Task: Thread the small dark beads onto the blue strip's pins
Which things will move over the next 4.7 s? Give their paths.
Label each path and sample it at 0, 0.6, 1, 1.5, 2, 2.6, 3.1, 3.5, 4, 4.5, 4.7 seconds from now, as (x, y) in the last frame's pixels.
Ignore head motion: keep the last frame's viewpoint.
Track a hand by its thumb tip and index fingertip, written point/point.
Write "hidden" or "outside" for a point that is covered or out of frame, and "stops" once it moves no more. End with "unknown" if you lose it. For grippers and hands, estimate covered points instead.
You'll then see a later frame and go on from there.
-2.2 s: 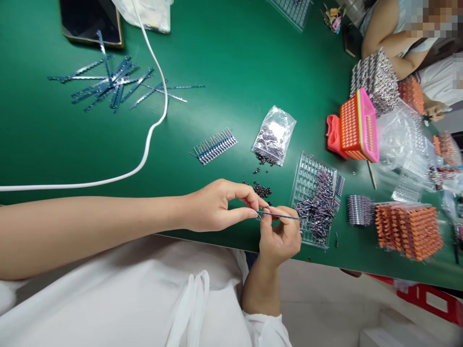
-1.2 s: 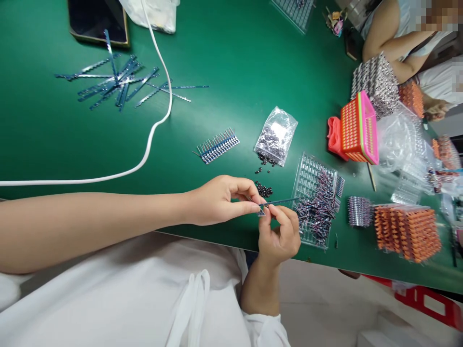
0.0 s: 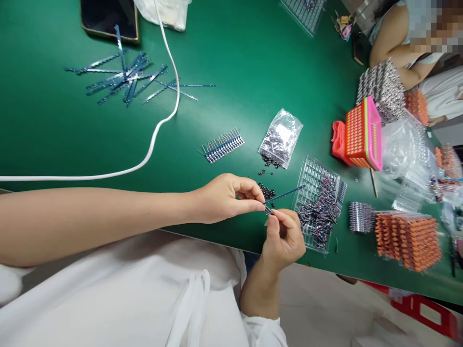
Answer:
thin blue strip: (284, 195) (284, 193) (279, 189) (281, 194) (282, 192) (277, 191) (276, 199) (276, 201) (275, 201) (279, 190) (275, 196)
left hand: (266, 208)/(262, 208) (266, 211)/(261, 210) (265, 213)/(261, 210) (262, 212)/(257, 213) (263, 212)/(258, 214) (262, 213)/(254, 215) (259, 217)/(251, 219) (259, 216)/(251, 220) (258, 216)/(250, 220) (263, 212)/(261, 206) (264, 210)/(259, 209)
right hand: (272, 216)/(272, 214) (272, 216)/(269, 216) (271, 216)/(267, 217) (269, 216)/(268, 216) (268, 215)/(267, 216) (265, 217)/(265, 216) (260, 221)/(262, 218) (259, 221)/(261, 218) (258, 220)/(259, 218) (267, 213)/(264, 211) (268, 212)/(265, 210)

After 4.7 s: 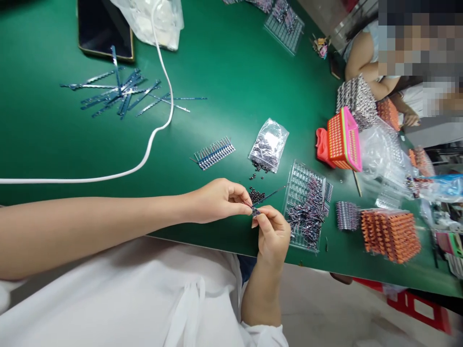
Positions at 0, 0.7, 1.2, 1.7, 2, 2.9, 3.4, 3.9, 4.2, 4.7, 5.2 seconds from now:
thin blue strip: (264, 199) (270, 204) (266, 193) (268, 183) (268, 185) (269, 187) (269, 188) (268, 189) (268, 189) (269, 188) (276, 204)
left hand: (254, 212)/(250, 211) (253, 214)/(246, 218) (252, 204)/(247, 206) (251, 198)/(245, 200) (251, 199)/(246, 201) (252, 201)/(247, 204) (251, 202)/(247, 204) (252, 202)/(247, 204) (252, 202)/(247, 205) (251, 203)/(247, 204) (256, 218)/(253, 217)
right hand: (259, 214)/(256, 213) (267, 223)/(263, 220) (303, 215)/(303, 209) (270, 218)/(268, 214) (270, 218)/(268, 215) (270, 220)/(268, 214) (268, 221)/(266, 216) (269, 222)/(267, 216) (268, 221)/(266, 215) (267, 215)/(265, 214) (265, 213)/(263, 214)

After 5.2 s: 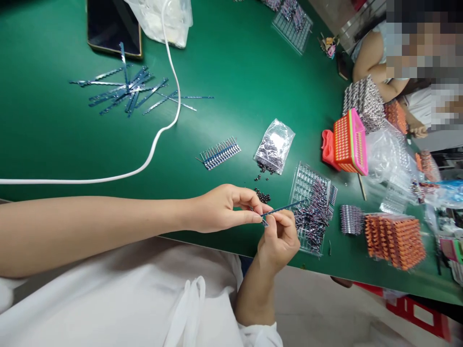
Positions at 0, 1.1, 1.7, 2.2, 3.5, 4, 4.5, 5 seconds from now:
thin blue strip: (283, 207) (282, 207) (279, 194) (280, 195) (277, 195) (278, 197) (275, 199) (273, 202)
left hand: (263, 220)/(259, 220) (261, 218)/(259, 218) (261, 210)/(256, 210) (260, 210)/(255, 212) (259, 214)/(253, 215) (257, 214)/(252, 216) (257, 220)/(249, 220) (254, 222)/(248, 223)
right hand: (270, 215)/(268, 216) (264, 216)/(266, 213) (267, 218)/(264, 218) (266, 217)/(263, 217) (262, 217)/(261, 218) (261, 218)/(261, 218) (258, 224)/(259, 221) (256, 225)/(257, 221)

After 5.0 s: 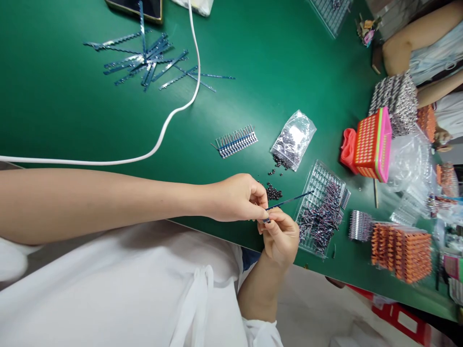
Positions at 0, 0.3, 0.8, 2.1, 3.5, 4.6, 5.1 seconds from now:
thin blue strip: (289, 200) (289, 203) (286, 205) (293, 199) (291, 194) (294, 184) (294, 185)
left hand: (268, 219)/(260, 219) (266, 219)/(260, 220) (267, 219)/(259, 221) (272, 215)/(270, 210) (273, 208)/(263, 210) (273, 201)/(265, 202) (274, 201)/(264, 201)
right hand: (268, 222)/(270, 217) (267, 222)/(268, 218) (266, 222)/(267, 219) (271, 216)/(270, 215) (321, 227)/(319, 224) (281, 213)/(278, 211) (279, 211)/(276, 213)

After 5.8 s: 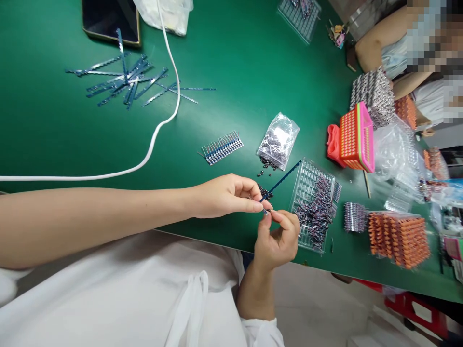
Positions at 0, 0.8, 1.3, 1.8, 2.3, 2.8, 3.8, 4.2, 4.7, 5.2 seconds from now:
thin blue strip: (280, 181) (283, 193) (286, 197) (286, 194) (282, 182) (283, 185) (285, 201) (284, 196) (280, 179) (282, 182)
left hand: (267, 211)/(256, 206) (266, 214)/(258, 213) (265, 216)/(258, 215) (265, 215)/(259, 214) (267, 211)/(256, 207) (266, 211)/(257, 209) (264, 218)/(257, 216) (265, 216)/(260, 214) (266, 208)/(256, 206) (266, 207)/(257, 205)

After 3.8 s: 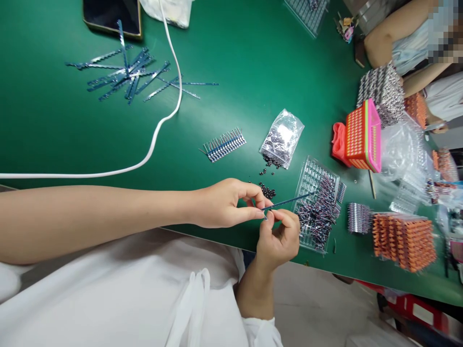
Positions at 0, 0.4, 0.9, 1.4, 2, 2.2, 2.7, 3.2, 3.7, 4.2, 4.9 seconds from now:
thin blue strip: (288, 200) (287, 196) (283, 178) (285, 181) (287, 184) (288, 185) (288, 189) (287, 192) (287, 193) (285, 186) (283, 187)
left hand: (266, 217)/(259, 215) (267, 216)/(262, 214) (269, 208)/(259, 205) (269, 207)/(259, 205) (269, 209)/(262, 207) (268, 208)/(261, 208) (267, 210)/(261, 210) (265, 209)/(262, 210) (265, 208)/(261, 210) (267, 210)/(257, 211) (263, 209)/(255, 211)

